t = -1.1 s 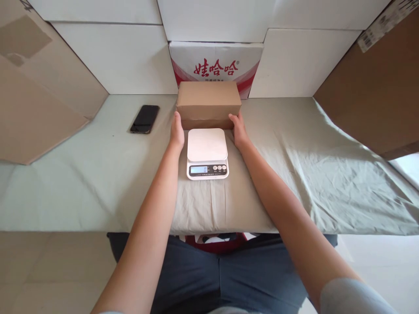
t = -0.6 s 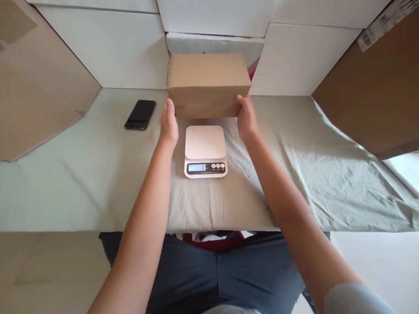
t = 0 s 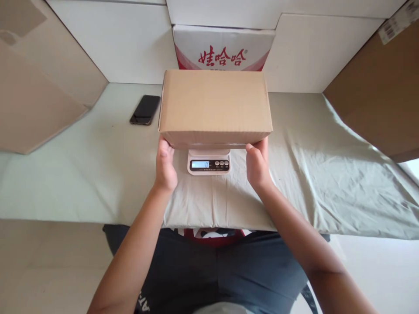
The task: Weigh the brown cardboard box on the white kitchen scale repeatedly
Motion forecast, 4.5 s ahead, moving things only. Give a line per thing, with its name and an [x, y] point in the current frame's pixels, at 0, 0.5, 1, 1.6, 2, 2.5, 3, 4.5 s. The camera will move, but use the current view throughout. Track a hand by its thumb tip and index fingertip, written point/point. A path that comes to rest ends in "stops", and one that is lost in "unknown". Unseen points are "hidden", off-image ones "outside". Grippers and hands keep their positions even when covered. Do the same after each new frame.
brown cardboard box: [215, 109] [210, 116] stops
left hand: [160, 151]/[177, 127] [160, 146]/[175, 126] [162, 145]/[177, 126] [163, 146]/[178, 127] [160, 145]/[170, 124] [144, 141]/[160, 122] [146, 139]/[161, 121] [142, 139]/[165, 122]
right hand: [245, 147]/[253, 121] [240, 146]/[244, 122] [241, 143]/[244, 121] [242, 142]/[244, 122] [250, 140]/[255, 118] [267, 135]/[264, 117] [266, 132]/[260, 120] [267, 130]/[255, 123]

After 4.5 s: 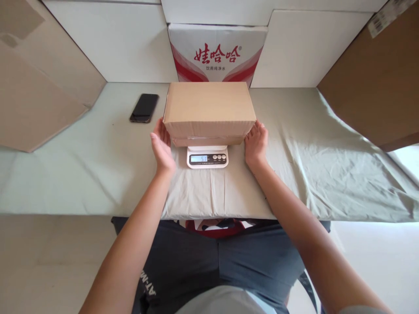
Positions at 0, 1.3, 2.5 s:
left hand: [143, 134]/[164, 118] [145, 138]/[169, 118] [158, 131]/[177, 115]
right hand: [261, 124]/[250, 117] [261, 125]/[250, 113] [249, 126]/[240, 113]

